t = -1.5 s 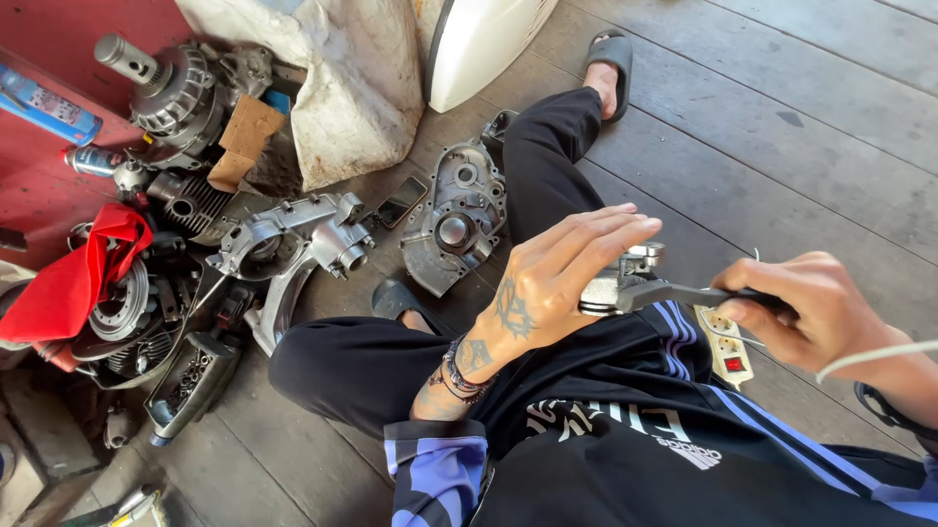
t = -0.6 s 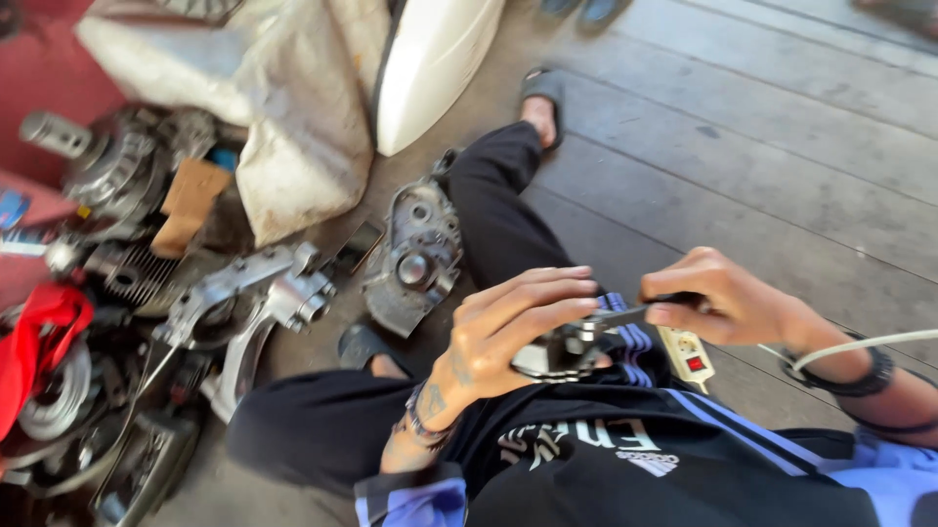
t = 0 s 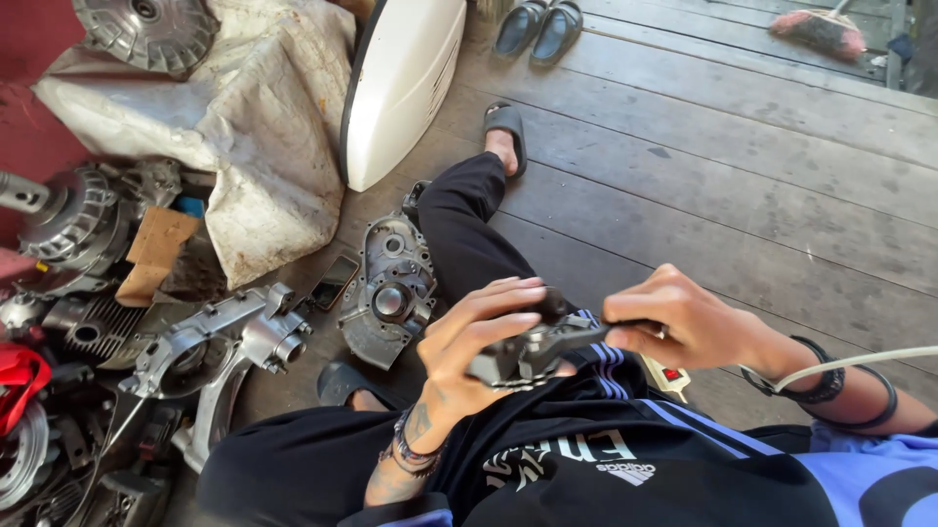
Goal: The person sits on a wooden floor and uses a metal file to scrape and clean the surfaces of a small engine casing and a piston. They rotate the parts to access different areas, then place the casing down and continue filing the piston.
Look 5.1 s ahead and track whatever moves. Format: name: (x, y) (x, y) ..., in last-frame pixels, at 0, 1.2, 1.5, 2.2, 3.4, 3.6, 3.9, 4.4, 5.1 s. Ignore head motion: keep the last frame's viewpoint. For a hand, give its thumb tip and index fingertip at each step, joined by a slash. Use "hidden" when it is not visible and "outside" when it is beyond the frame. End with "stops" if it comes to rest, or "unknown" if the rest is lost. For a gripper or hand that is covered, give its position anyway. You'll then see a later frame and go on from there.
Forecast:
small silver engine casing with toothed disc: (520, 348) (532, 317) (536, 312) (504, 300) (532, 288) (539, 291) (541, 289) (550, 298) (546, 297)
black-handled wire brush: (598, 331) (631, 299) (638, 310) (640, 283) (622, 286) (624, 292) (639, 284) (630, 302) (637, 286)
left hand: (555, 367)/(545, 320) (552, 344)/(564, 339) (565, 339)/(569, 336) (525, 324)/(532, 317) (536, 286)/(551, 281) (547, 290)/(557, 282) (551, 286)/(558, 282) (572, 326)/(573, 297) (563, 312)/(571, 299)
right hand: (612, 330)/(604, 341) (646, 306)/(629, 286) (645, 317)/(627, 296) (669, 288)/(651, 266) (632, 285)/(618, 277) (631, 291)/(616, 285) (650, 281)/(633, 272) (636, 304)/(619, 294) (649, 284)/(628, 276)

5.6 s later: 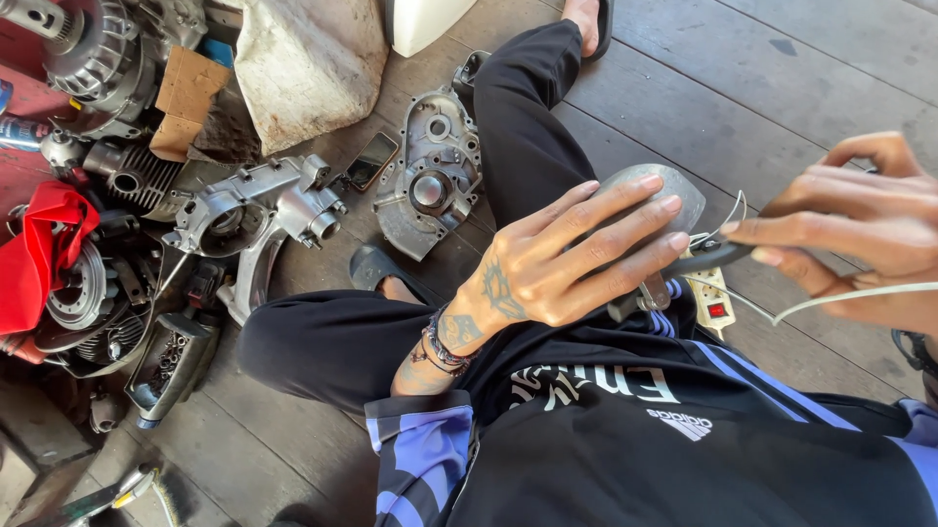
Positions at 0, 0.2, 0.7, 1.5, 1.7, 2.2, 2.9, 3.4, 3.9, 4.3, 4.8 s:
small silver engine casing with toothed disc: (646, 228) (642, 228) (636, 223) (608, 233) (600, 210) (611, 161) (588, 251) (590, 247) (609, 248) (623, 245) (641, 251)
black-handled wire brush: (740, 246) (741, 250) (742, 232) (745, 244) (742, 243) (697, 239) (690, 256) (695, 274) (701, 287) (751, 231) (761, 235)
left hand: (661, 256)/(682, 232) (653, 229)/(675, 230) (651, 226)/(671, 221) (645, 268)/(604, 183) (629, 256)/(577, 162) (520, 157)/(583, 145) (557, 307)/(619, 200) (568, 315)/(622, 177) (578, 320)/(616, 180) (589, 297)/(643, 183) (629, 281)/(667, 197)
right hand: (755, 247)/(728, 232) (762, 250)/(732, 232) (757, 232)/(731, 218) (767, 246)/(750, 227) (758, 256)/(754, 219) (703, 256)/(690, 224) (699, 259)/(671, 245) (705, 284)/(684, 265) (713, 300)/(707, 281) (735, 242)/(721, 250) (685, 299)/(708, 275)

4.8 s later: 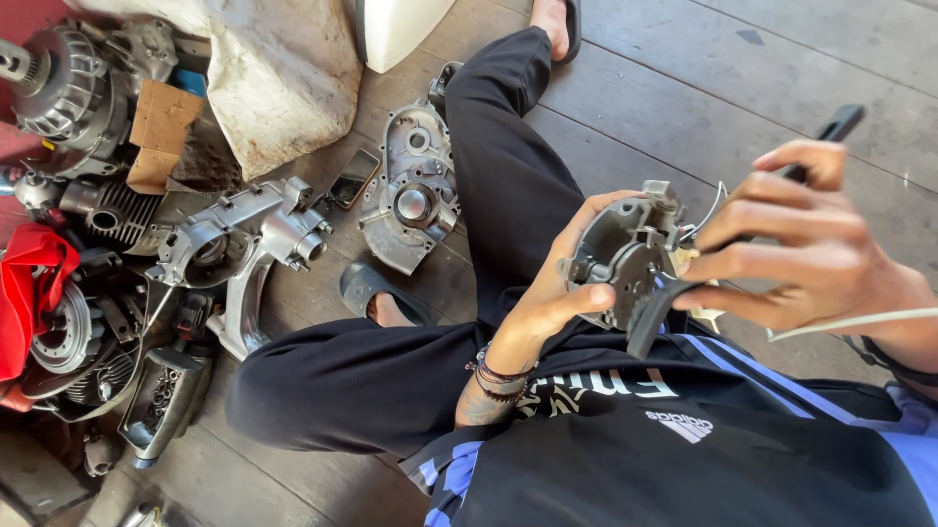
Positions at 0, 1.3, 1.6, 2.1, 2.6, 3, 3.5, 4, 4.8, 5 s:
small silver engine casing with toothed disc: (623, 256) (628, 257) (628, 253) (632, 253) (621, 239) (606, 238) (567, 253) (599, 271) stops
black-handled wire brush: (740, 231) (751, 210) (754, 208) (746, 222) (743, 218) (731, 233) (733, 235) (722, 243) (708, 261) (716, 258)
left hand: (612, 288)/(645, 199) (625, 315)/(639, 198) (624, 305)/(635, 192) (633, 304)/(637, 193) (633, 298)/(616, 182) (598, 281)/(606, 177) (550, 313)/(556, 187) (593, 344)/(592, 200) (619, 344)/(600, 208) (625, 339)/(582, 208)
right hand: (671, 300)/(691, 274) (698, 254)/(720, 238) (696, 246)/(726, 225) (691, 262)/(717, 246) (682, 260)/(716, 245) (673, 286)/(705, 268) (690, 279)/(709, 258) (694, 279)/(700, 245) (693, 281)/(703, 260) (692, 270)/(703, 253)

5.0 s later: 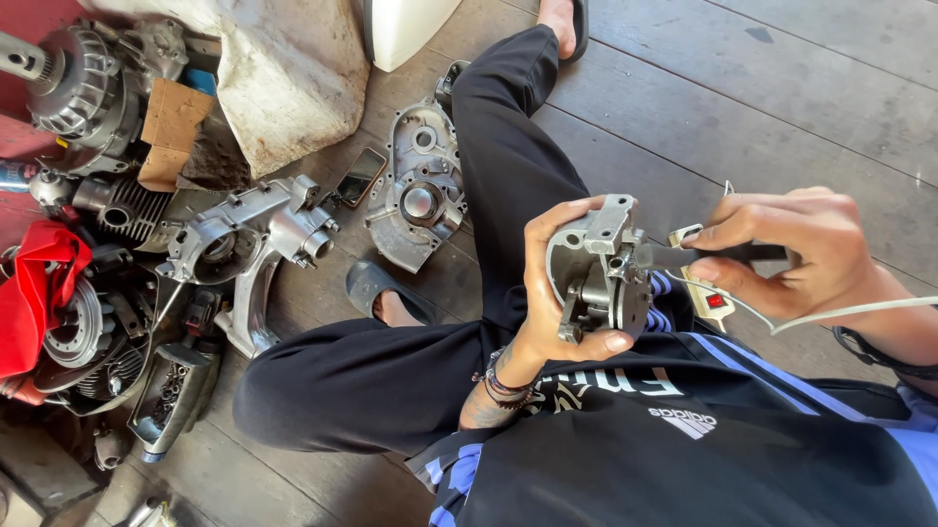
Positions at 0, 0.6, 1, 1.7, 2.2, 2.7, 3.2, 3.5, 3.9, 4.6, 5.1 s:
small silver engine casing with toothed disc: (598, 269) (606, 269) (603, 267) (635, 180) (596, 248) (612, 255) (612, 250) (615, 257) (599, 246) stops
black-handled wire brush: (718, 256) (719, 258) (719, 265) (772, 206) (733, 270) (721, 267) (714, 273) (714, 273) (696, 277) (705, 273) (699, 280)
left hand: (626, 336)/(585, 206) (642, 336)/(593, 205) (629, 332)/(579, 197) (640, 299)/(649, 143) (616, 366)/(607, 233) (654, 373)/(637, 240) (651, 372)/(639, 238) (652, 374)/(637, 242) (644, 362)/(619, 231) (653, 363)/(630, 233) (645, 360)/(628, 230)
right hand: (694, 268)/(706, 252) (710, 270)/(721, 254) (696, 276)/(708, 260) (739, 228)/(775, 152) (708, 289)/(728, 225) (690, 288)/(716, 219) (683, 282)/(706, 224) (688, 280)/(708, 226) (674, 289)/(685, 232) (685, 280)/(697, 227) (675, 291)/(686, 236)

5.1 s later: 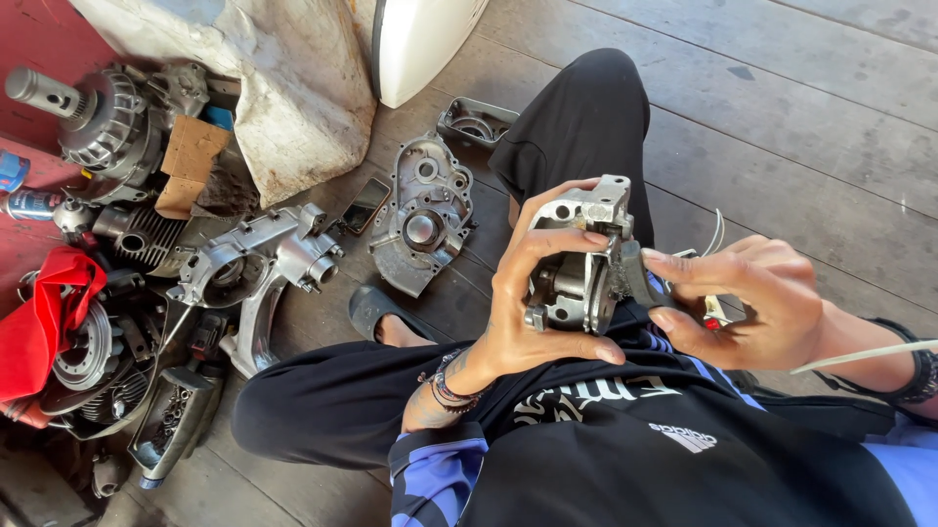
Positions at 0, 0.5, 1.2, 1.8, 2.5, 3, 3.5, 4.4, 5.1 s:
small silver engine casing with toothed disc: (579, 258) (602, 285) (637, 306) (643, 309) (639, 313) (625, 293) stops
black-handled wire brush: (674, 293) (733, 266) (731, 259) (741, 268) (736, 271) (690, 231) (686, 233) (704, 251) (712, 250)
left hand: (620, 361)/(600, 243) (657, 389)/(628, 272) (676, 395)/(623, 238) (676, 401)/(631, 244) (676, 400)/(628, 249) (677, 375)/(620, 235) (674, 368)/(621, 236) (669, 363)/(618, 237) (678, 366)/(619, 236)
right hand: (654, 303)/(660, 252) (708, 278)/(709, 229) (677, 316)/(650, 226) (666, 329)/(656, 232) (686, 319)/(649, 230) (654, 288)/(628, 224) (651, 292)/(628, 235) (658, 288)/(663, 275) (652, 301)/(679, 206)

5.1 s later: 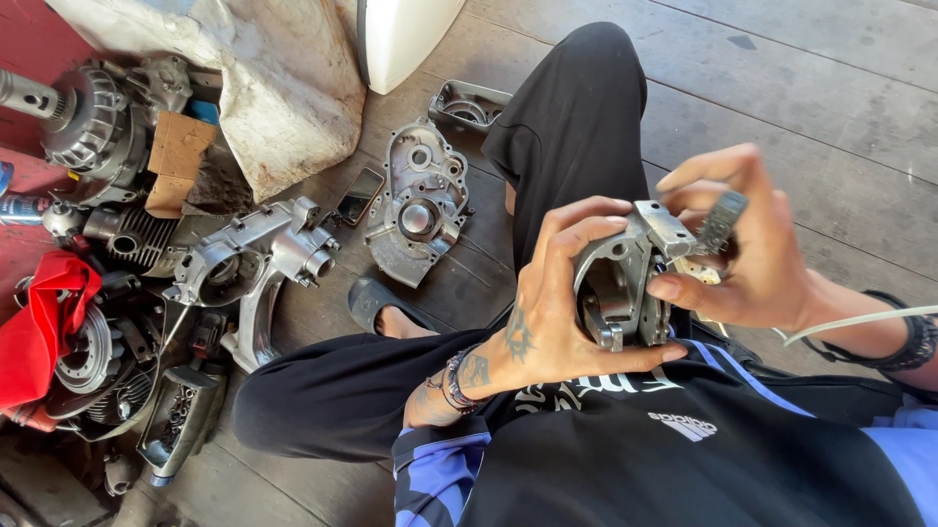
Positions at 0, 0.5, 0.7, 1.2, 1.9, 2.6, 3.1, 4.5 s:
small silver engine casing with toothed disc: (626, 278) (629, 286) (623, 284) (615, 277) (602, 272) (605, 294) (578, 271) (588, 295)
black-handled wire brush: (715, 231) (728, 257) (728, 256) (702, 254) (761, 250) (710, 306) (695, 247) (691, 288)
left hand: (681, 355)/(617, 222) (684, 362)/(626, 226) (679, 355)/(620, 230) (666, 334)/(614, 227) (640, 356)/(602, 198) (638, 388)/(607, 211) (598, 368)/(570, 187) (653, 382)/(596, 236)
right hand: (653, 288)/(680, 186) (663, 276)/(656, 218) (674, 286)/(648, 218) (651, 284)/(644, 216) (677, 298)/(727, 217) (640, 368)/(638, 275) (682, 264)/(677, 232) (674, 300)/(675, 276)

